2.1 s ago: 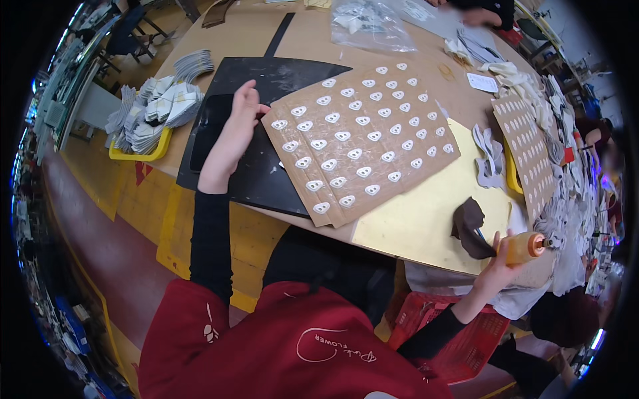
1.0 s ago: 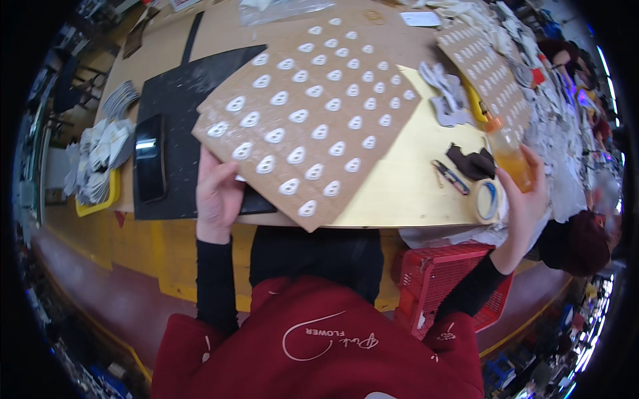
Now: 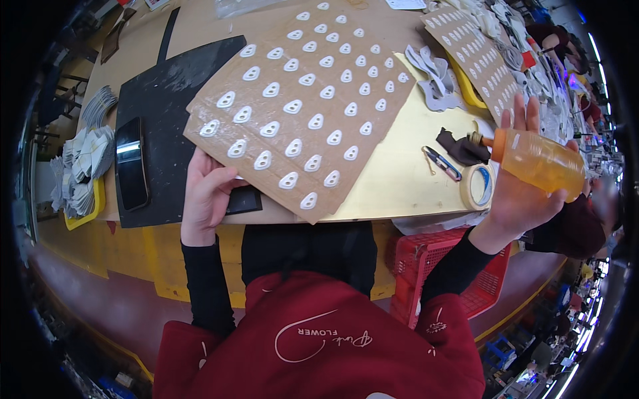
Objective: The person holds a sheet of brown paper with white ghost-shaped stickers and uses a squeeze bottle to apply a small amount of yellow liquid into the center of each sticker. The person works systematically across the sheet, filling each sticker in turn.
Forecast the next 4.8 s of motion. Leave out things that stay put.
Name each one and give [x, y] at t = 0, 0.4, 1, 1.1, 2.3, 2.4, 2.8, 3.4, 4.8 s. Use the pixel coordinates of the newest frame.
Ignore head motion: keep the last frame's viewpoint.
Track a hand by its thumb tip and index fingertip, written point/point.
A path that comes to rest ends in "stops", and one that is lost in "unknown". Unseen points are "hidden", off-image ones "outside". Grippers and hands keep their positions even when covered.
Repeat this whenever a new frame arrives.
brown cardboard sheet with white ghost-shaped pieces: [306, 106] [305, 109] [303, 110] [304, 108] [305, 111] [305, 111] [305, 112] [320, 118] [318, 125]
orange-capped squeeze bottle of yellow liquid: [534, 160] [429, 166] [378, 128] [378, 129] [379, 132] [379, 135] [374, 146] [432, 166] [404, 214]
left hand: [233, 168]/[229, 132] [241, 177]/[229, 134] [242, 177]/[231, 133] [243, 178]/[231, 134] [245, 180]/[232, 138] [245, 181]/[232, 138] [246, 183]/[232, 139] [265, 205]/[253, 162] [284, 240]/[291, 210]
right hand: [561, 193]/[558, 127] [427, 192]/[445, 107] [405, 116]/[374, 102] unknown

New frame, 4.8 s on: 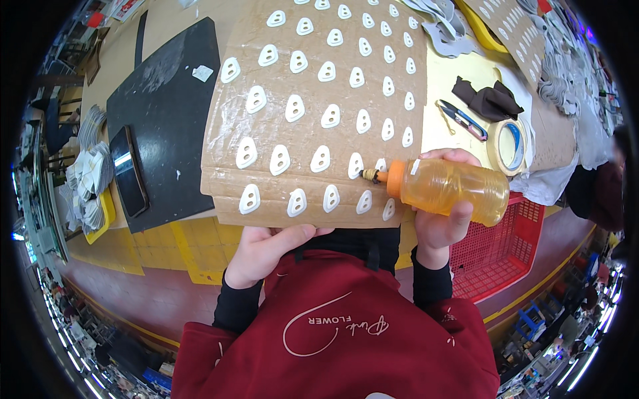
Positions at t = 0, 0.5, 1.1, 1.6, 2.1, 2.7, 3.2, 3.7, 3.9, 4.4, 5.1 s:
brown cardboard sheet with white ghost-shaped pieces: [332, 90] [330, 91] [329, 89] [330, 90] [334, 93] [330, 92] [315, 88] [312, 87] [311, 87] [306, 86] [322, 89]
orange-capped squeeze bottle of yellow liquid: [445, 189] [450, 203] [447, 189] [435, 214] [429, 218] [431, 185] [429, 118] [419, 114] [421, 121] [468, 117] [416, 127]
left hand: [307, 229]/[312, 192] [310, 237]/[309, 190] [309, 237]/[307, 191] [310, 239]/[311, 197] [312, 242]/[321, 214] [309, 240]/[318, 217] [291, 228]/[296, 191] [289, 225]/[294, 192] [288, 225]/[294, 192] [281, 219]/[279, 172] [301, 234]/[297, 189]
right hand: [472, 206]/[451, 150] [488, 245]/[456, 168] [478, 214]/[452, 153] [448, 258]/[446, 179] [404, 266]/[438, 181] [418, 213]/[433, 141] [456, 104]/[422, 90] [431, 104]/[418, 84] [423, 115]/[419, 88] [520, 100]/[445, 73] [452, 130]/[404, 90]

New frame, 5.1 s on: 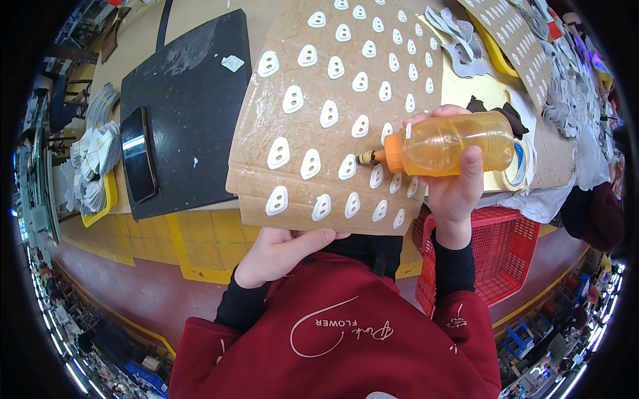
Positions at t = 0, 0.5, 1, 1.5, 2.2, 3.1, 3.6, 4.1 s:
brown cardboard sheet with white ghost-shaped pieces: [359, 100] [363, 100] [365, 100] [369, 102] [372, 105] [367, 103] stops
orange-capped squeeze bottle of yellow liquid: [448, 145] [453, 167] [455, 196] [450, 211] [456, 178] [458, 156] [453, 156] [489, 149]
left hand: [327, 237]/[326, 193] [330, 242]/[333, 197] [333, 242]/[336, 197] [337, 247]/[348, 214] [336, 247]/[346, 217] [336, 237]/[347, 223] [331, 236]/[343, 214] [335, 236]/[345, 213]
right hand: [482, 150]/[438, 110] [477, 183]/[447, 127] [479, 235]/[460, 153] [461, 272]/[460, 172] [472, 205]/[452, 130] [467, 169]/[453, 115] [463, 168]/[449, 117] [544, 159]/[481, 111]

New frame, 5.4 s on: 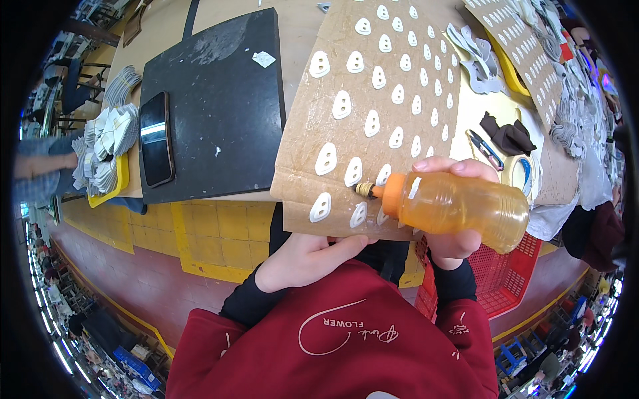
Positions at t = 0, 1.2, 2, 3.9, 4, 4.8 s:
orange-capped squeeze bottle of yellow liquid: [453, 206] [461, 191] [462, 171] [442, 220] [440, 217] [450, 179]
right hand: [473, 268]/[456, 163] [481, 238]/[465, 136] [480, 200]/[458, 117] [465, 267]/[446, 171] [463, 265]/[445, 171] [473, 223]/[441, 114]

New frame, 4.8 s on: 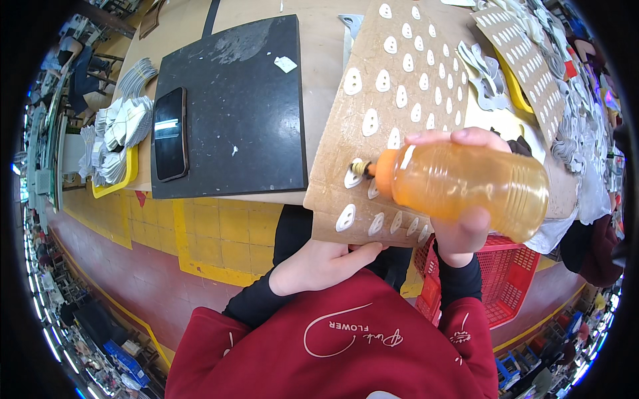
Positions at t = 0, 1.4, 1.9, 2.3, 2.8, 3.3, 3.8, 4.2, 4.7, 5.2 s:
brown cardboard sheet with white ghost-shaped pieces: [409, 120] hidden [386, 115] [371, 109] [364, 109] [364, 111] [367, 112] stops
orange-capped squeeze bottle of yellow liquid: [459, 185] [460, 124] [520, 131] [493, 160] [483, 159] [481, 169] [476, 188] [488, 167] [484, 163] [479, 158]
right hand: [480, 222]/[453, 127] [476, 132]/[440, 83] [556, 120]/[502, 91] [513, 154]/[490, 137] [499, 156]/[481, 139] [492, 170]/[482, 147] [484, 197]/[481, 161] [510, 162]/[488, 146] unknown

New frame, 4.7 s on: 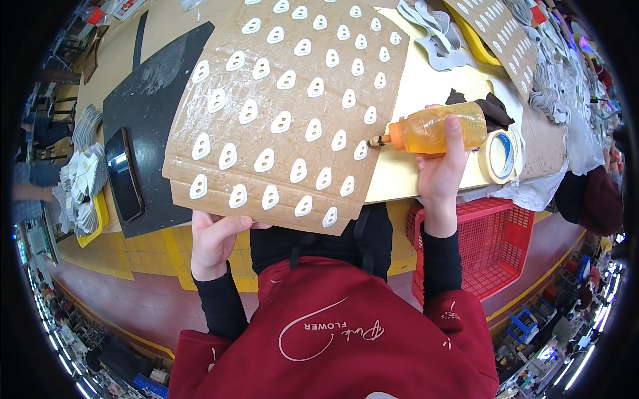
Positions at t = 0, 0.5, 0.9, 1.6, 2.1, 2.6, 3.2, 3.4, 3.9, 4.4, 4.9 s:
orange-capped squeeze bottle of yellow liquid: [440, 132] [433, 128] [424, 159] [479, 136] [429, 128] [425, 129] [425, 165] [422, 177] [448, 161] [428, 117] [425, 118]
left hand: [246, 219]/[234, 169] [248, 221]/[237, 174] [252, 226]/[245, 182] [249, 222]/[239, 174] [249, 221]/[237, 173] [249, 222]/[241, 174] [251, 227]/[244, 177] [254, 229]/[245, 179] [255, 228]/[244, 178] [254, 231]/[245, 183] [257, 235]/[245, 185]

